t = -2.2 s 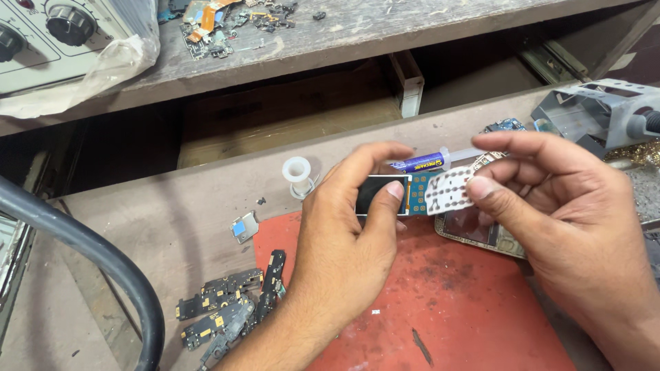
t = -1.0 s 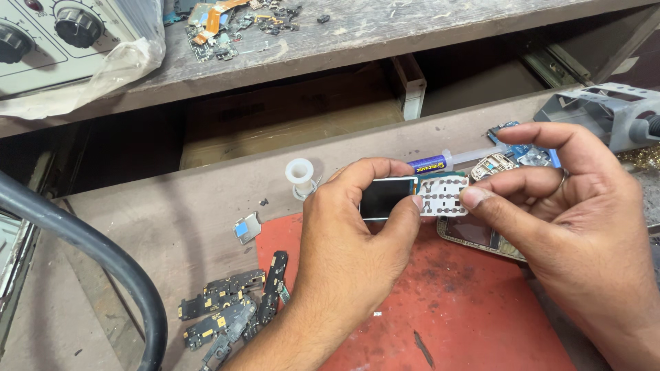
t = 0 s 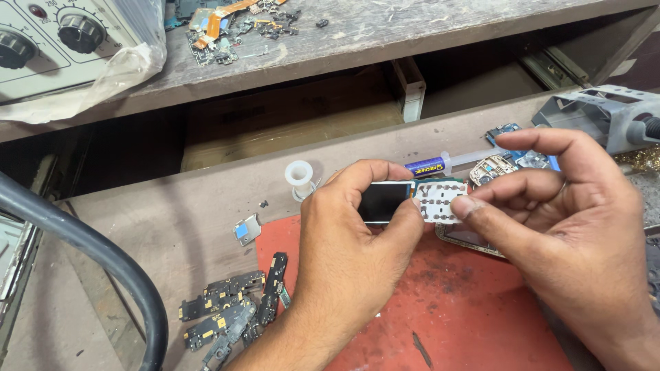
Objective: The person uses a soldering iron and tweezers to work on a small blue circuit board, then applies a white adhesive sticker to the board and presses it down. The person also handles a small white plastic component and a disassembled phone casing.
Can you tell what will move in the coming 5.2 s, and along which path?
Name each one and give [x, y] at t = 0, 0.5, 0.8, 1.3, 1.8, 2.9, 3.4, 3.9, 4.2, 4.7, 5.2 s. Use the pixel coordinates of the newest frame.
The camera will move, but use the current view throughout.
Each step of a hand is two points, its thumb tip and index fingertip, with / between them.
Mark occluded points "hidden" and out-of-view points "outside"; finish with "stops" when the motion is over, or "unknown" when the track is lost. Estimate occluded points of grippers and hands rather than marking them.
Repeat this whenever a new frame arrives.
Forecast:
blue phone circuit board with screen: [411, 200] [412, 199] [416, 209] [434, 220] [430, 218] [424, 197] [492, 199] [568, 164] [564, 160] [503, 184] [466, 178]
white keypad dome sticker: [441, 201] [440, 199] [444, 210] [456, 232] [452, 227] hidden hidden [574, 196] [563, 195] [512, 215] hidden
beige phone front casing with keypad: [474, 239] [474, 239] [474, 239] [474, 239] [474, 239] [474, 239] [474, 239] [509, 234] [483, 223] [445, 224] [449, 237]
left hand: [411, 201]/[409, 181] [413, 202]/[411, 184] [420, 210]/[418, 191] [430, 221]/[430, 201] [430, 219]/[427, 197] [419, 204]/[416, 161] [456, 218]/[481, 110] [452, 248]/[468, 175] [426, 236]/[442, 183] [402, 247]/[405, 201] [341, 159]/[351, 136]
right hand: [474, 203]/[500, 143] [468, 207]/[460, 192] [482, 204]/[462, 165] [455, 213]/[474, 121] [462, 210]/[472, 129] [490, 197]/[466, 173] [540, 207]/[529, 204] [600, 154]/[555, 129] [597, 147]/[550, 124] [528, 191]/[497, 142] [491, 204]/[485, 118]

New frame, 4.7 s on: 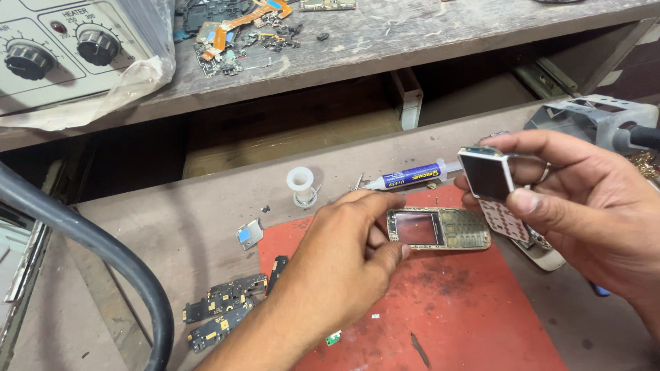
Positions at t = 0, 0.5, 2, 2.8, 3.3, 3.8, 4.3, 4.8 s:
blue phone circuit board with screen: [496, 192] [460, 186] [436, 224] [433, 222] [413, 180] [397, 180] [307, 123] [315, 125]
small metal shield with blue pad: [250, 234] hidden [412, 178] [450, 204] [496, 175] [477, 176] [469, 180] [457, 187]
left hand: [400, 251]/[403, 207] [342, 168]/[352, 146] [402, 174]/[391, 187] [432, 191]/[435, 215] [401, 197]/[404, 162] [386, 197]/[401, 173] [299, 149]/[298, 133] [331, 152]/[316, 152]
right hand: [518, 198]/[490, 151] [485, 210]/[478, 129] [433, 256]/[447, 139] [461, 222]/[450, 203] [528, 173]/[510, 169] [506, 182]/[495, 165] [491, 189]/[477, 157] [480, 198]/[462, 164]

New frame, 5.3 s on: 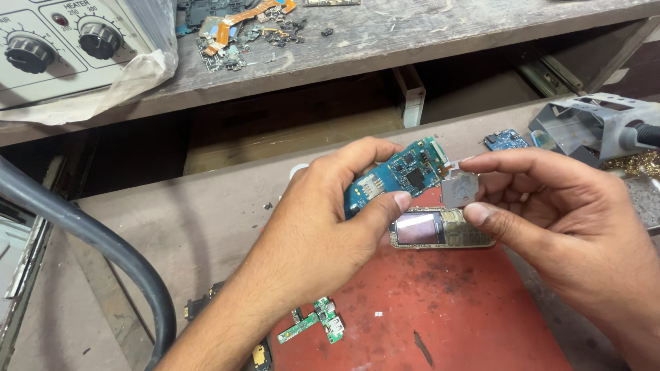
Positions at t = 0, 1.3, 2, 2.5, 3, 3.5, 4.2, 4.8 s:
blue phone circuit board with screen: [394, 178] [394, 172] [394, 179] [395, 183] [399, 186] [415, 190] [412, 198] [415, 203]
small metal shield with blue pad: [460, 190] [626, 124] [468, 184] stops
metal shield with white label: hidden [536, 169] [536, 169] [532, 163] [530, 136] [470, 194] [462, 198] [480, 181]
left hand: [403, 200]/[411, 164] [396, 191]/[405, 155] [394, 200]/[401, 167] [398, 201]/[405, 170] [400, 206]/[409, 175] [437, 203]/[442, 213] [426, 223]/[431, 216] [413, 196]/[420, 184]
right hand: [475, 214]/[462, 167] [640, 125]/[615, 155] [528, 141]/[519, 134] [558, 174]/[533, 153] [541, 118]/[538, 114] [504, 194]/[496, 187] [501, 200]/[482, 180] [502, 198]/[488, 156]

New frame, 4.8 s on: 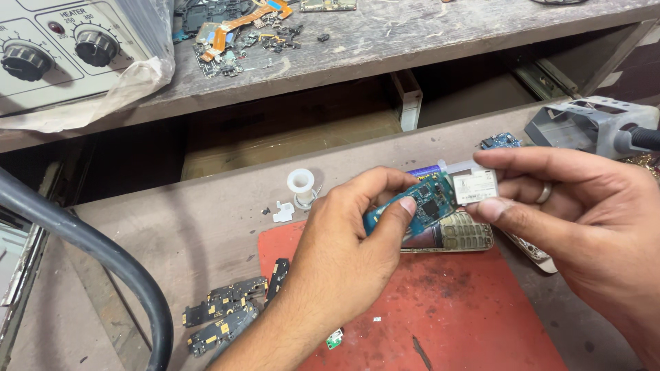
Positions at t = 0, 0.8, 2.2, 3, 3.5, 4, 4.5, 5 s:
blue phone circuit board with screen: [410, 209] [438, 224] [435, 228] [435, 226] [439, 223] stops
metal shield with white label: [475, 187] [446, 199] [438, 205] [439, 202] [442, 199] [447, 208] stops
left hand: [409, 203]/[416, 190] [420, 223]/[424, 162] [423, 214]/[432, 173] [417, 215]/[429, 174] [421, 219]/[434, 162] [419, 224]/[433, 167] stops
right hand: [496, 203]/[483, 161] [462, 225]/[453, 180] [455, 233]/[456, 183] [458, 225]/[471, 181] [459, 220]/[464, 182] [456, 218]/[471, 196] [460, 220]/[470, 182] [459, 219]/[467, 183]

